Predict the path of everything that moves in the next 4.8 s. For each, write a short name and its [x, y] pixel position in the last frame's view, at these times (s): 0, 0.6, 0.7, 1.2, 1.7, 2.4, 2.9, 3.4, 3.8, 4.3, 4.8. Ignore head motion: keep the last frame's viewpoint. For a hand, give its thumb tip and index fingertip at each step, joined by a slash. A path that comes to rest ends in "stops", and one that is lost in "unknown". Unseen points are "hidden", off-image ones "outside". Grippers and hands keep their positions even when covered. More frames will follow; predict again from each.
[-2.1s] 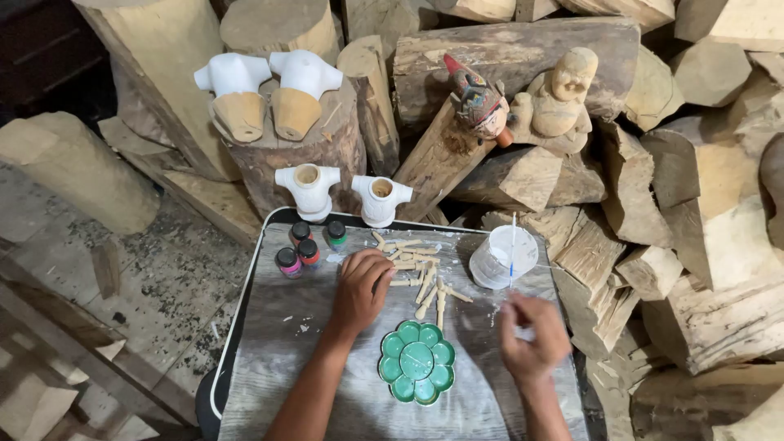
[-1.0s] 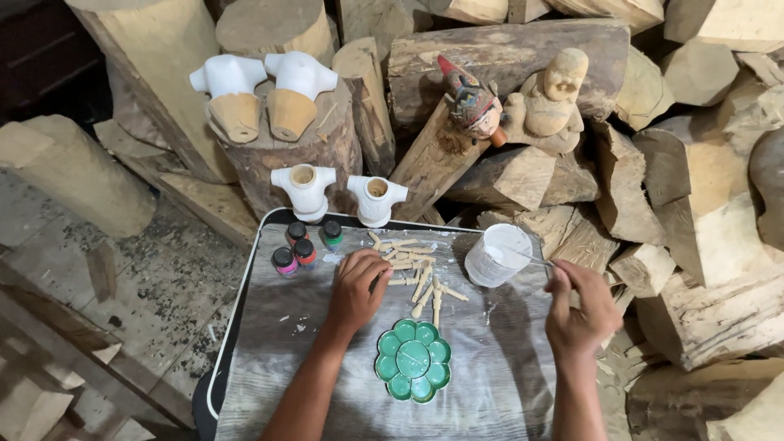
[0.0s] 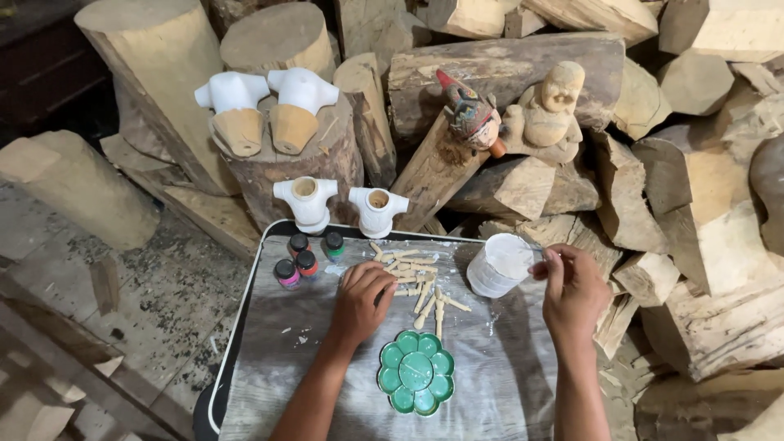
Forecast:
thin blue-handled paintbrush: [532, 250] [513, 258] [521, 259] [549, 265] [549, 269] [550, 278] [549, 284] [552, 283] [545, 290] [541, 293] [453, 303]
right hand: [549, 249]/[548, 249] [506, 261]/[511, 247] [520, 255]/[525, 240] [580, 259]/[583, 263] [573, 264]/[576, 270] [585, 270]/[584, 279] [556, 288]/[559, 279] [554, 287]/[552, 281] [543, 287]/[548, 293] [545, 299]/[542, 295] [454, 306]/[453, 300]

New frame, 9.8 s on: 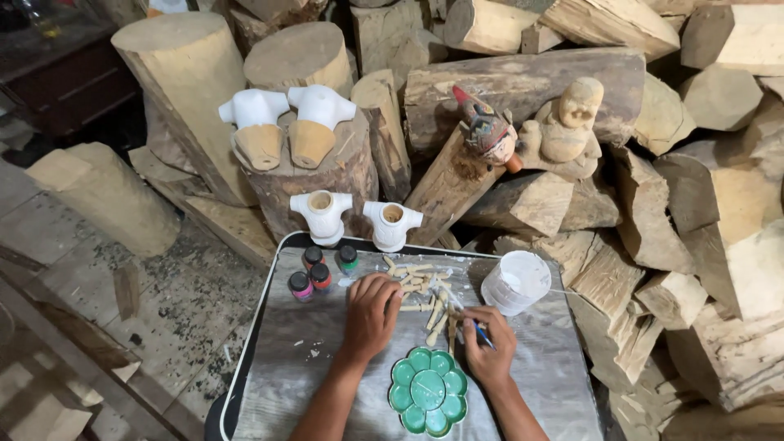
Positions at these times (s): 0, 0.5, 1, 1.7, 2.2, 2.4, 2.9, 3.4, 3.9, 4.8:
right hand: [470, 318]/[464, 314] [471, 316]/[466, 314] [470, 318]/[463, 315] [478, 317]/[468, 313] [472, 316]/[466, 306] [472, 317]/[465, 310] [470, 317]/[464, 310] [459, 321]/[454, 312] [454, 321]/[450, 309] [460, 317]/[458, 307]

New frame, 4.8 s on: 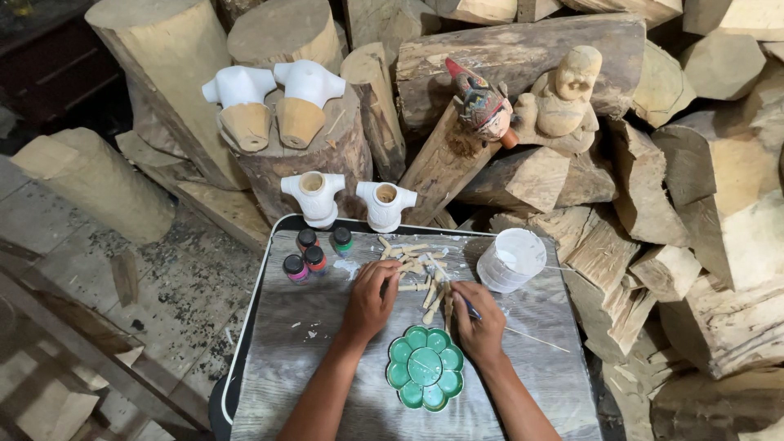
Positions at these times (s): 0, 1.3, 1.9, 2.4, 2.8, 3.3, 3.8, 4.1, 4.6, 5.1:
thin blue-handled paintbrush: [457, 292] [450, 292] [446, 294] [446, 295] [447, 298] [445, 294] [441, 298] [443, 297] [441, 301] [444, 294]
left hand: [396, 275]/[397, 276] [402, 281]/[405, 276] [392, 271]/[392, 272] [386, 268]/[386, 273] stops
right hand: [455, 295]/[453, 284] [454, 297]/[448, 287] [448, 299]/[441, 288] stops

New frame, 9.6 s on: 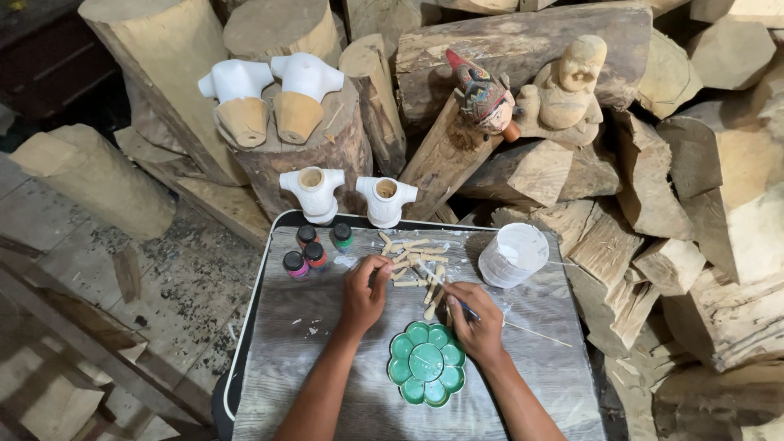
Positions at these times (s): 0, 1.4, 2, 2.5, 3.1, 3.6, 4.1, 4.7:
thin blue-handled paintbrush: [447, 290] [453, 292] [458, 289] [459, 289] [466, 288] [470, 289] [460, 283] [478, 284]
left hand: [388, 261]/[389, 276] [395, 268]/[392, 271] [400, 274]/[398, 276] [401, 277]/[400, 279] [399, 276]/[398, 281] [394, 275]/[395, 283] [390, 268]/[390, 265] [394, 266]/[397, 257]
right hand: [451, 296]/[444, 287] [457, 295]/[450, 287] [459, 291]/[451, 283] [460, 290]/[454, 280] [468, 289]/[461, 280] [476, 289]/[467, 285] [461, 289]/[461, 280] [478, 289]/[482, 290]

